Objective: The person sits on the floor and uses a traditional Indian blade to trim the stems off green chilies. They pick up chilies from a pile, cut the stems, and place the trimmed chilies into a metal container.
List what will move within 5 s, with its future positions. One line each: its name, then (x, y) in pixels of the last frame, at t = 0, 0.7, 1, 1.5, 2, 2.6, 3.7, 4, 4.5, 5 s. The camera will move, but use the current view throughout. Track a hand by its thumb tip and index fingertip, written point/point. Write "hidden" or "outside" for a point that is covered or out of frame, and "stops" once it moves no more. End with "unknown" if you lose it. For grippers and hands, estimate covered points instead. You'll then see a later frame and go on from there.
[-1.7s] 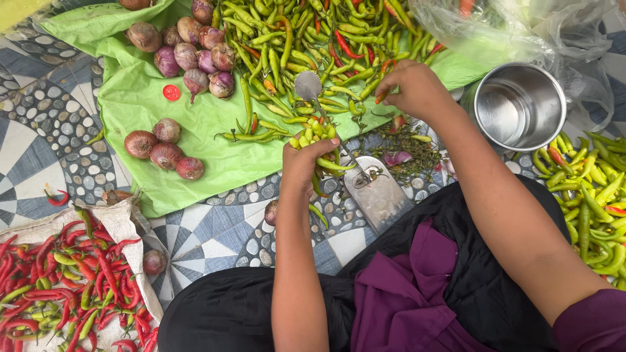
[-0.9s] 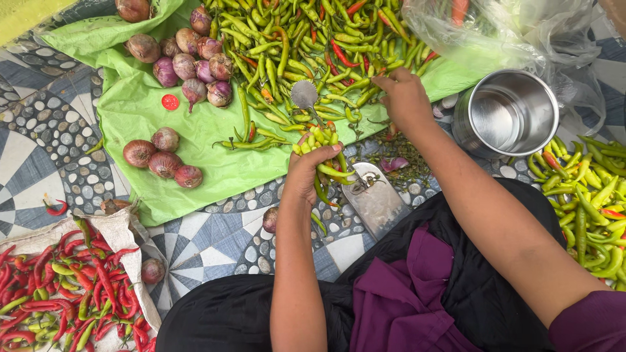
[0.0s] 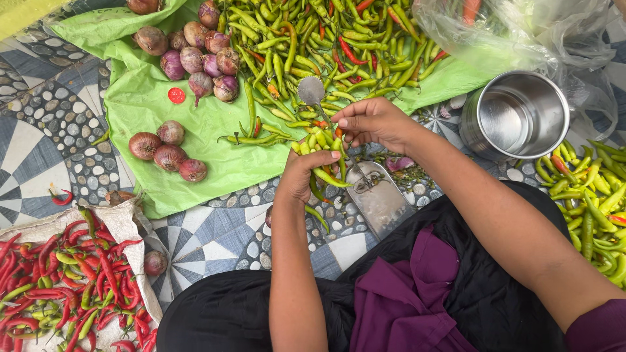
bunch of green chilies: (318, 150) (318, 154) (312, 154) (462, 181) (579, 191) hidden hidden hidden hidden hidden
small orange-red chili: (338, 135) (338, 147) (328, 146) hidden hidden hidden hidden hidden hidden hidden
curved green chili: hidden hidden hidden hidden hidden (480, 120) (554, 71) hidden hidden hidden
small bunch of green chilies: hidden hidden hidden hidden hidden hidden (347, 139) (321, 149) (343, 156) hidden
left hand: (337, 155)/(336, 137) (335, 164)/(331, 151) (330, 163)/(327, 150) (488, 172)/(488, 155) (538, 139)/(533, 139) (309, 129)/(314, 125) (347, 129)/(332, 110) (322, 128)/(314, 112) (343, 140)/(341, 125) (331, 101)/(339, 98)
right hand: (343, 121)/(334, 120) (353, 139)/(351, 143) (354, 140)/(351, 134) (513, 179)/(481, 147) (619, 237)/outside (380, 95)/(378, 77) (541, 81)/(569, 81) (592, 102)/outside (379, 103)/(373, 96) (398, 97)/(389, 74)

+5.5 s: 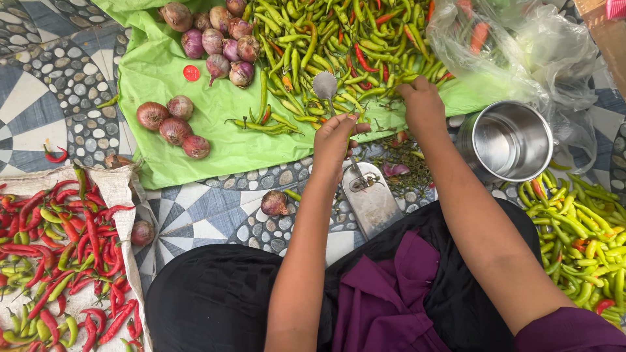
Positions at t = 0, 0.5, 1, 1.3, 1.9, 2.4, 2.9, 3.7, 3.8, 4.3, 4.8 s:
small bunch of green chilies: hidden hidden (346, 146) (344, 145) (340, 153) (315, 118) (336, 133) (330, 147) stops
left hand: (352, 117)/(359, 118) (361, 119)/(365, 120) (353, 151)/(343, 144) (352, 149)/(340, 143) (337, 158)/(333, 155) (325, 112)/(314, 118) (348, 123)/(340, 126) (335, 147)/(331, 134) (348, 149)/(341, 135) (336, 161)/(331, 157) (324, 167)/(315, 161)
right hand: (409, 99)/(396, 86) (402, 98)/(399, 90) (356, 147)/(349, 143) (359, 144)/(356, 141) (357, 154)/(353, 155) (389, 105)/(385, 89) (375, 112)/(378, 104) (353, 128)/(351, 128) (350, 137)/(347, 136) (349, 147)/(346, 148) (374, 143)/(372, 134)

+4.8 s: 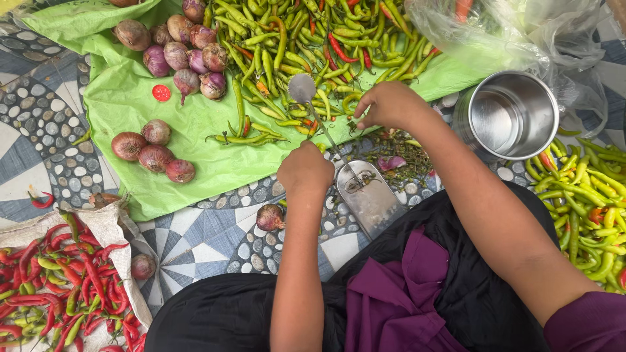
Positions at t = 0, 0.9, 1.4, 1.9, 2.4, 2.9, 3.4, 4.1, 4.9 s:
small bunch of green chilies: (326, 144) (317, 138) (322, 142) (313, 140) (310, 132) (320, 143) (322, 141) (326, 140) (318, 139)
long green chili: hidden hidden hidden hidden (357, 133) (328, 144) hidden hidden hidden
left hand: (320, 163)/(309, 158) (333, 137)/(327, 134) (329, 146)/(316, 146) (321, 143)/(306, 145) (327, 129)/(328, 135) (331, 145)/(320, 145) (320, 172)/(314, 168) (332, 145)/(320, 133) (335, 145)/(320, 137)
right hand: (368, 129)/(364, 120) (340, 129)/(338, 128) (342, 138)/(341, 139) (373, 116)/(371, 102) (359, 108)/(357, 104) (341, 140)/(341, 141) (361, 155)/(360, 158) (368, 98)/(376, 89) (342, 137)/(340, 133)

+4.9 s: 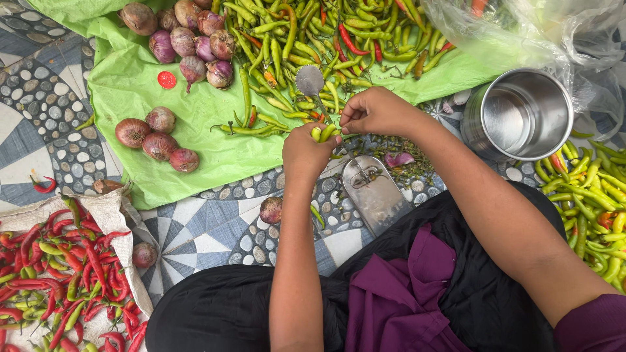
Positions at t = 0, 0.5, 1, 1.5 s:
small bunch of green chilies: (324, 133) (329, 145) (318, 136) (320, 135)
left hand: (341, 139)/(326, 131) (336, 157)/(318, 150) (328, 143)/(314, 132) (331, 145)/(320, 130)
right hand: (347, 131)/(346, 128) (358, 143)/(355, 140) (365, 98)/(347, 82) (388, 107)/(377, 95)

